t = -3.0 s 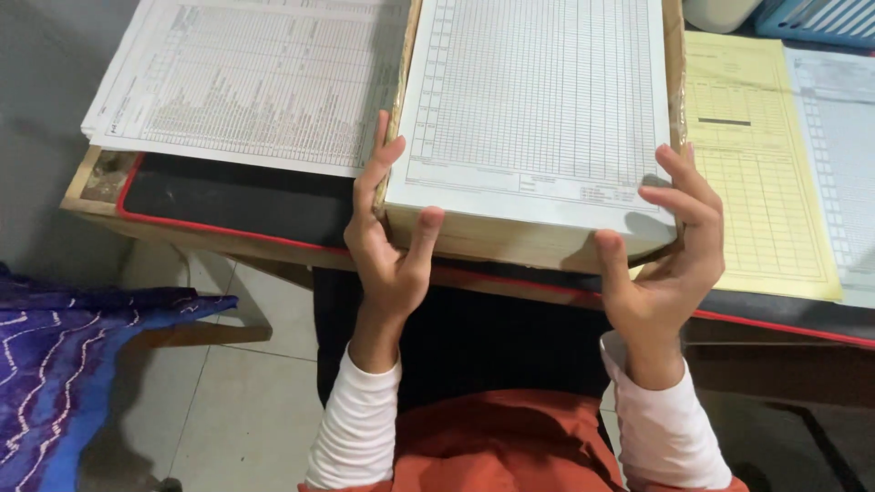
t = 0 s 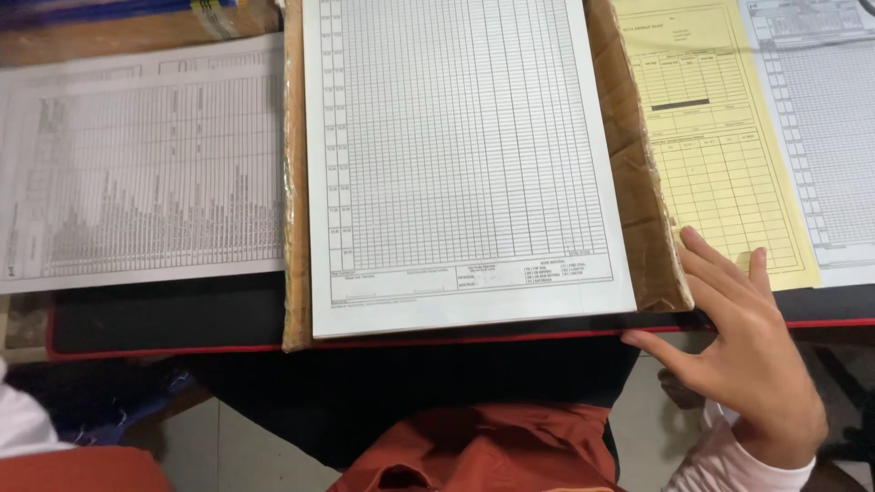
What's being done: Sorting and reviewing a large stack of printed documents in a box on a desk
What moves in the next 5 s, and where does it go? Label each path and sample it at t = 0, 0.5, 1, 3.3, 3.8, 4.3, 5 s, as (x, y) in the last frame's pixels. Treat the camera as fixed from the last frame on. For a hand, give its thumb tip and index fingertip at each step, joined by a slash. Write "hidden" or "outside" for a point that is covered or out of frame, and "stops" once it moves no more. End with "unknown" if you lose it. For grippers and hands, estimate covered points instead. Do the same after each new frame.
yellow printed form: (711, 137) (705, 161) (609, 198) (398, 168) (398, 168) (398, 168) hidden
white checklist sheet: (157, 171) (157, 171) (157, 171) (69, 185) (362, 221) (551, 210) (426, 130)
right hand: (630, 340)/(653, 265) (761, 261)/(772, 278) (694, 305)/(697, 325) unknown

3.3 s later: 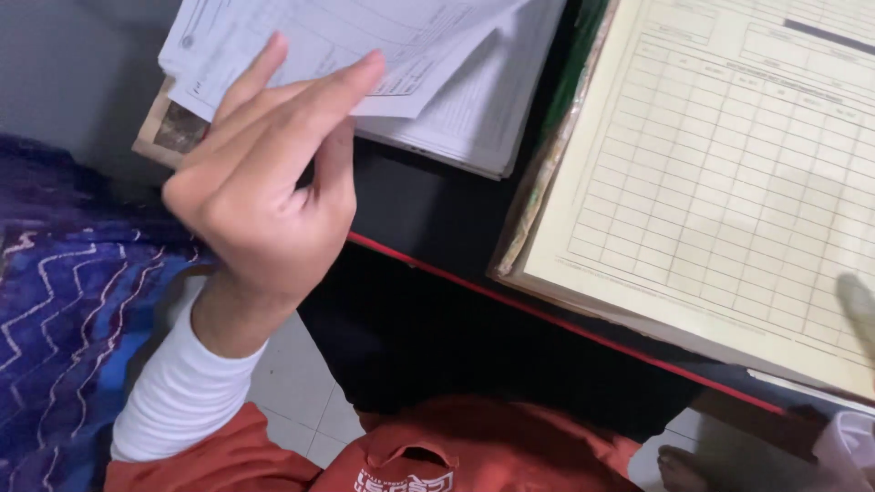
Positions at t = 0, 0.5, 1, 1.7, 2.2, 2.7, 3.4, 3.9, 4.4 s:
cardboard box of printed forms: (731, 137) (731, 137) (731, 137) (731, 137) (731, 137) (736, 157) (744, 147) (716, 163) (742, 167)
white checklist sheet: (349, 34) (799, 200) outside (792, 123) (792, 123) (751, 141) (756, 132) (723, 149) (751, 163)
left hand: (336, 91)/(388, 80) (843, 448)/(747, 419) (696, 354)/(684, 350) (594, 305)/(571, 152) (535, 280)/(461, 81) (576, 301)/(508, 158) (574, 312)/(505, 227) (594, 313)/(607, 333) (548, 290)/(484, 249)

